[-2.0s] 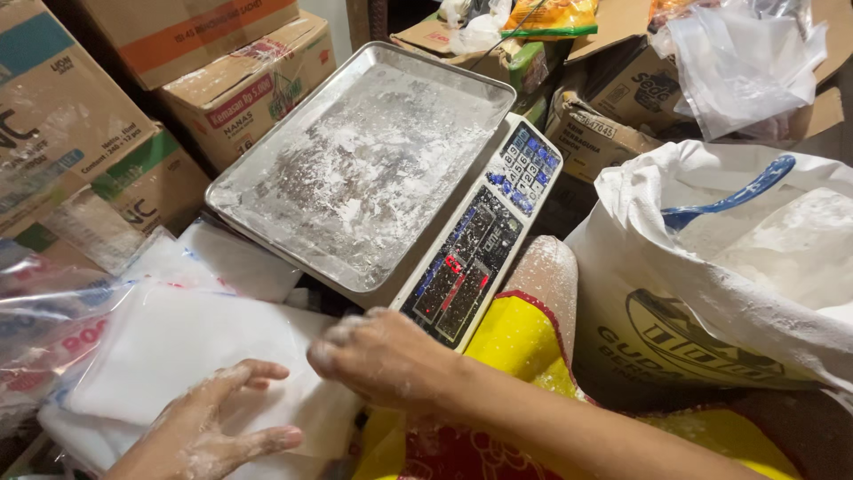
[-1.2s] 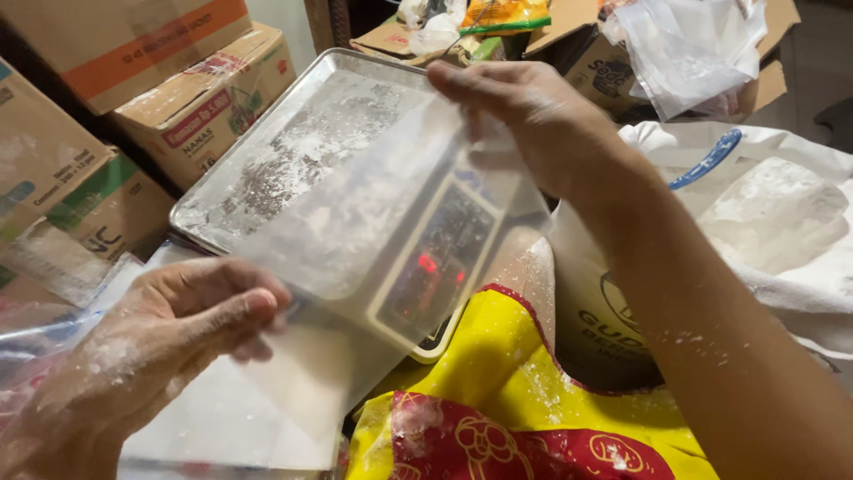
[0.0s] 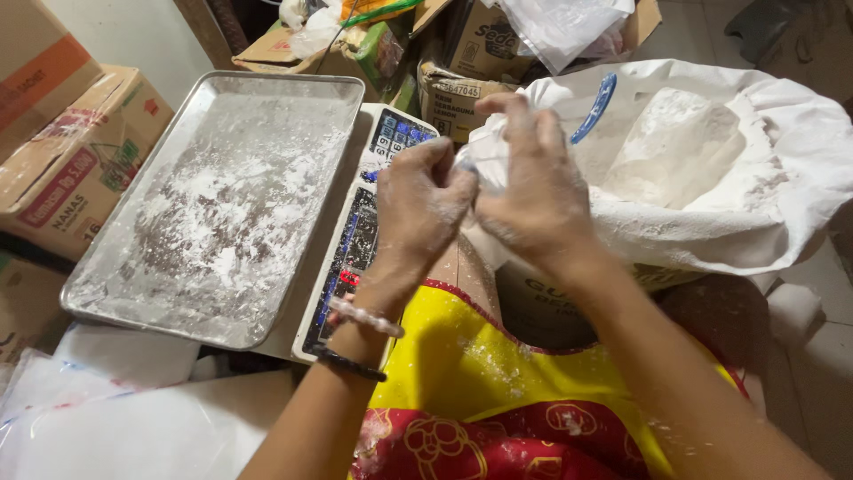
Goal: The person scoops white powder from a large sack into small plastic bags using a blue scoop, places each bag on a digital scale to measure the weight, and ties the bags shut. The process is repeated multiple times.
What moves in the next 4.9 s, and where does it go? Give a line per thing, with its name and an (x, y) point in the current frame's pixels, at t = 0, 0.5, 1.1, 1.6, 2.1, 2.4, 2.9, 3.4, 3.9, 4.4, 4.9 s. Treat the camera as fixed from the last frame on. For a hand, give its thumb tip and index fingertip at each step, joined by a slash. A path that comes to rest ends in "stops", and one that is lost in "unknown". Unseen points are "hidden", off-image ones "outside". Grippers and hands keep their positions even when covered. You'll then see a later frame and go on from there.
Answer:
small clear plastic bag: (477, 187) (482, 179) (473, 197) (492, 151) (512, 198) (536, 179) (562, 193) (583, 186) (584, 190) (583, 186) (591, 181)
large translucent plastic scoop: (673, 144) (673, 144) (673, 144) (673, 144) (673, 144) (673, 144) (645, 155) (725, 96) (680, 171) (676, 174) (701, 154)
left hand: (468, 174)/(458, 188) (428, 169)/(429, 169) (425, 113)/(440, 140) (486, 164)/(460, 130) (478, 179)/(519, 148) (500, 188)/(513, 139) (519, 200)/(548, 184) (542, 193)/(565, 165) (553, 200)/(568, 157) (559, 195)/(565, 143) (560, 191)/(565, 141)
right hand: (481, 187)/(488, 117) (527, 149)/(526, 134) (508, 136)/(477, 153) (499, 171)/(508, 114) (532, 207)/(511, 168) (607, 140)/(606, 131) (647, 177)/(643, 107) (721, 144)/(702, 73) (652, 191)/(675, 145) (657, 170)/(667, 155) (713, 118)/(715, 117)

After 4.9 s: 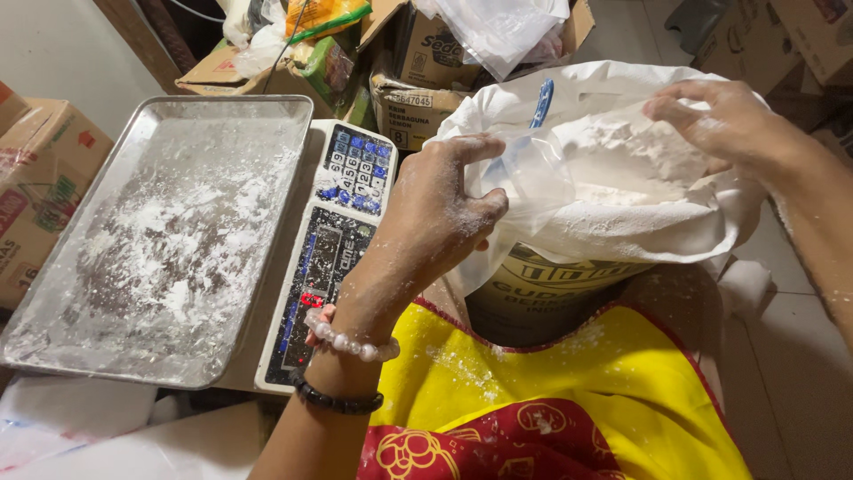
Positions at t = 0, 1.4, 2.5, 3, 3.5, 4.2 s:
small clear plastic bag: (526, 184) (582, 162) (573, 164) (577, 164) (592, 118) (596, 111)
large translucent plastic scoop: (640, 147) (719, 88) (695, 65) (688, 60) outside outside
left hand: (497, 197)/(500, 147) (583, 106)/(580, 115) (592, 131)/(575, 123) (613, 130)/(597, 117) (640, 65)/(620, 50) (645, 41)/(626, 22)
right hand: (646, 112)/(650, 111) (798, 45)/(767, 47) (748, 53)/outside (729, 21)/outside outside outside

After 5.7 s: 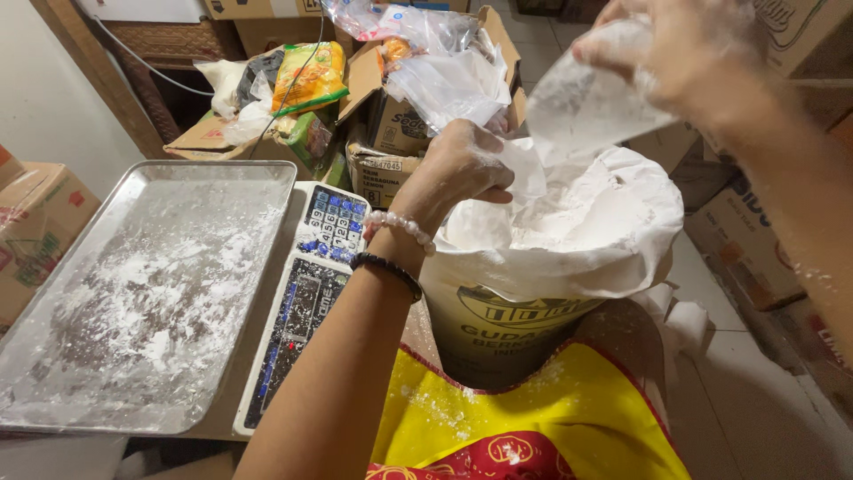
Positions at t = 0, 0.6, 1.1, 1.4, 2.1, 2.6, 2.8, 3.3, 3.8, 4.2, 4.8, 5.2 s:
small clear plastic bag: (522, 187) (514, 182) (512, 188) (513, 192) (493, 201) (484, 210) (483, 210) (481, 211) (480, 212) (483, 209) (490, 200) (493, 201)
large translucent plastic scoop: (593, 100) (560, 214) (577, 214) (606, 194) (591, 149) (548, 141) (536, 136) (490, 145) (484, 138) (525, 149) (541, 208) (549, 239)
left hand: (510, 177)/(507, 152) (494, 150)/(484, 153) (482, 149)/(480, 152) (486, 156)/(476, 155) (473, 174)/(473, 159) (473, 166)/(475, 171) (463, 194)/(454, 169) (475, 174)/(477, 172) (476, 170)/(475, 170) (472, 187)/(465, 174) (476, 174)/(475, 169) (479, 173)/(476, 156)
right hand: (589, 66)/(598, 40) (548, 245)/(544, 209) (574, 189)/(575, 178) (624, 165)/(610, 163) (655, 82)/(635, 97) (578, 55)/(589, 65) (558, 78)/(606, 85) (500, 85)/(570, 64) (521, 79)/(576, 69) (560, 78)/(587, 70) (538, 197)/(559, 180) (536, 141)/(543, 186)

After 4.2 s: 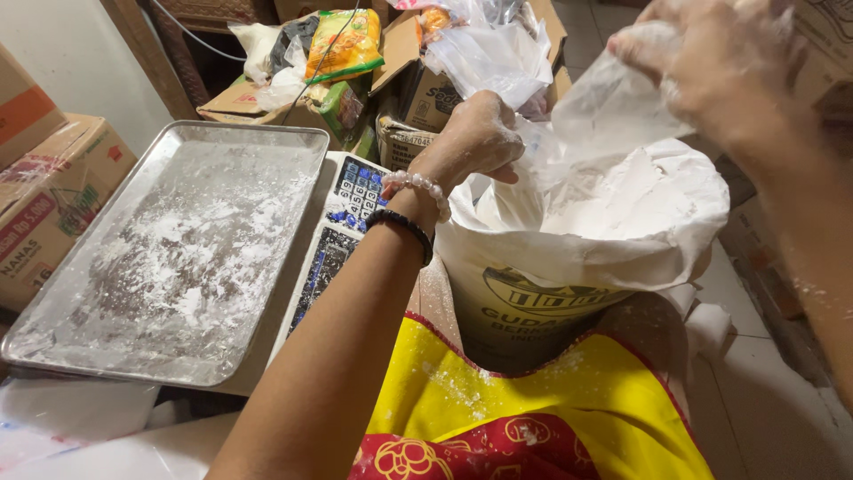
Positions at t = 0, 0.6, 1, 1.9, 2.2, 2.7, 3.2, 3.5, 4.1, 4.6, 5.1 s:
small clear plastic bag: (520, 187) (529, 178) (532, 178) (532, 164) (526, 149) (477, 111) (314, 120) (208, 158) (175, 213) (156, 216) (144, 209)
large translucent plastic scoop: (613, 104) (593, 185) (600, 216) stops
left hand: (510, 164)/(503, 149) (518, 148)/(515, 144) (522, 148)/(518, 130) (527, 120)/(512, 125) (525, 81)/(510, 91) outside/(451, 24) (215, 29)/(206, 41) (112, 88)/(100, 95) (59, 164)/(87, 147) (39, 173)/(53, 141) outside
right hand: (621, 48)/(650, 42) (577, 179)/(599, 163) (585, 117)/(583, 167) (587, 84)/(586, 100) (595, 47)/(588, 64) outside outside (154, 44)/(145, 18) (138, 133)/(91, 129) (119, 163)/(92, 136) (42, 123)/(31, 103)

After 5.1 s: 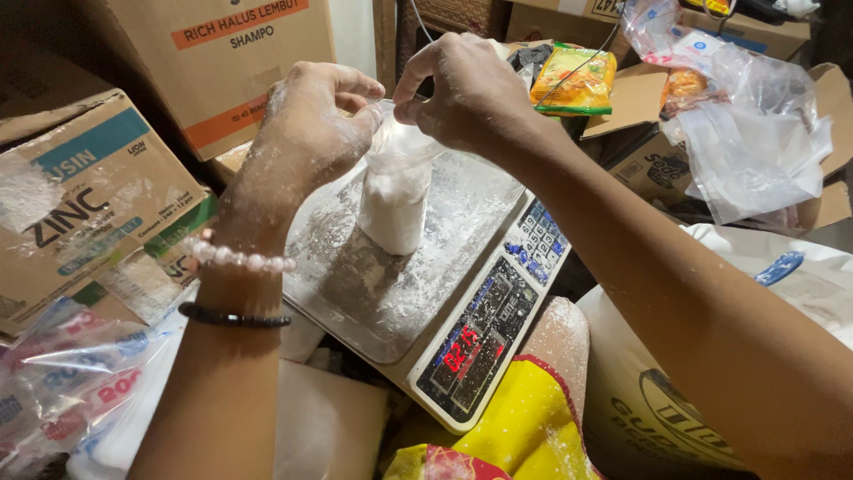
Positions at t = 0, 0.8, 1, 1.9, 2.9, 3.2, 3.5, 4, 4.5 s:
blue plastic scoop: (780, 269) (780, 269) (780, 269) (722, 298) (751, 309) (753, 307) (755, 308) (753, 313) (790, 298)
left hand: (379, 110)/(380, 92) (469, 157)/(466, 122) (501, 182)/(501, 130) (674, 290)/(674, 253) (693, 312)/(700, 288) (691, 302)/(695, 274) (690, 300)/(688, 255) (680, 299)/(673, 253) (672, 289)/(668, 254)
right hand: (398, 114)/(398, 97) (468, 140)/(473, 124) (490, 165)/(510, 152) (708, 247)/(723, 222) (768, 309)/(800, 329) (783, 312)/(808, 340) (790, 315)/(808, 348) (791, 327)/(805, 355) outside

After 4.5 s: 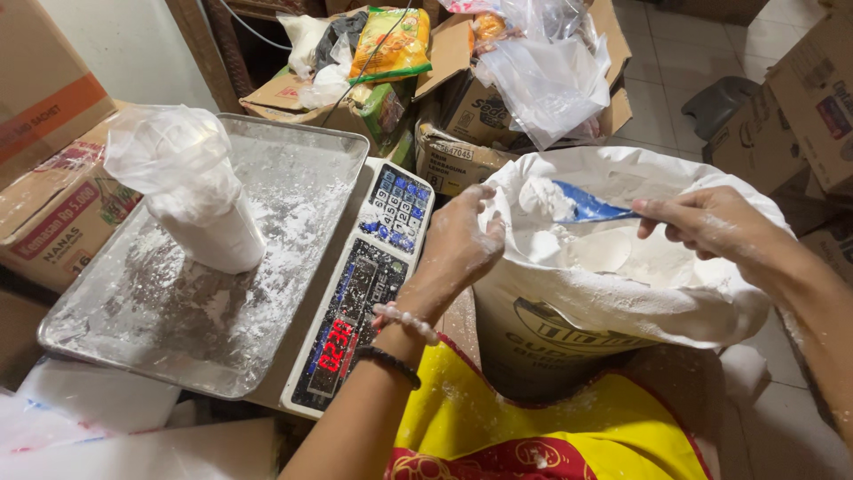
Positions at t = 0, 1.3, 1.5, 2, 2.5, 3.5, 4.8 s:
small clear plastic bag: (193, 193) (195, 213) (197, 206) (193, 208) (189, 201) (183, 198) (188, 189)
blue plastic scoop: (584, 205) (104, 144) (95, 139) outside outside (39, 63) (469, 191)
left hand: (495, 227)/(487, 194) (93, 153)/(49, 127) (94, 151)/(48, 125) (70, 141)/(36, 108) (65, 133)/(41, 113) (80, 128)/(56, 108) (445, 164)/(443, 159)
right hand: (636, 207)/(650, 242) (220, 72)/(274, 90) (197, 55)/(255, 74) (95, 69)/(130, 44) (146, 19)/outside (195, 26)/(251, 7) (512, 162)/(541, 148)

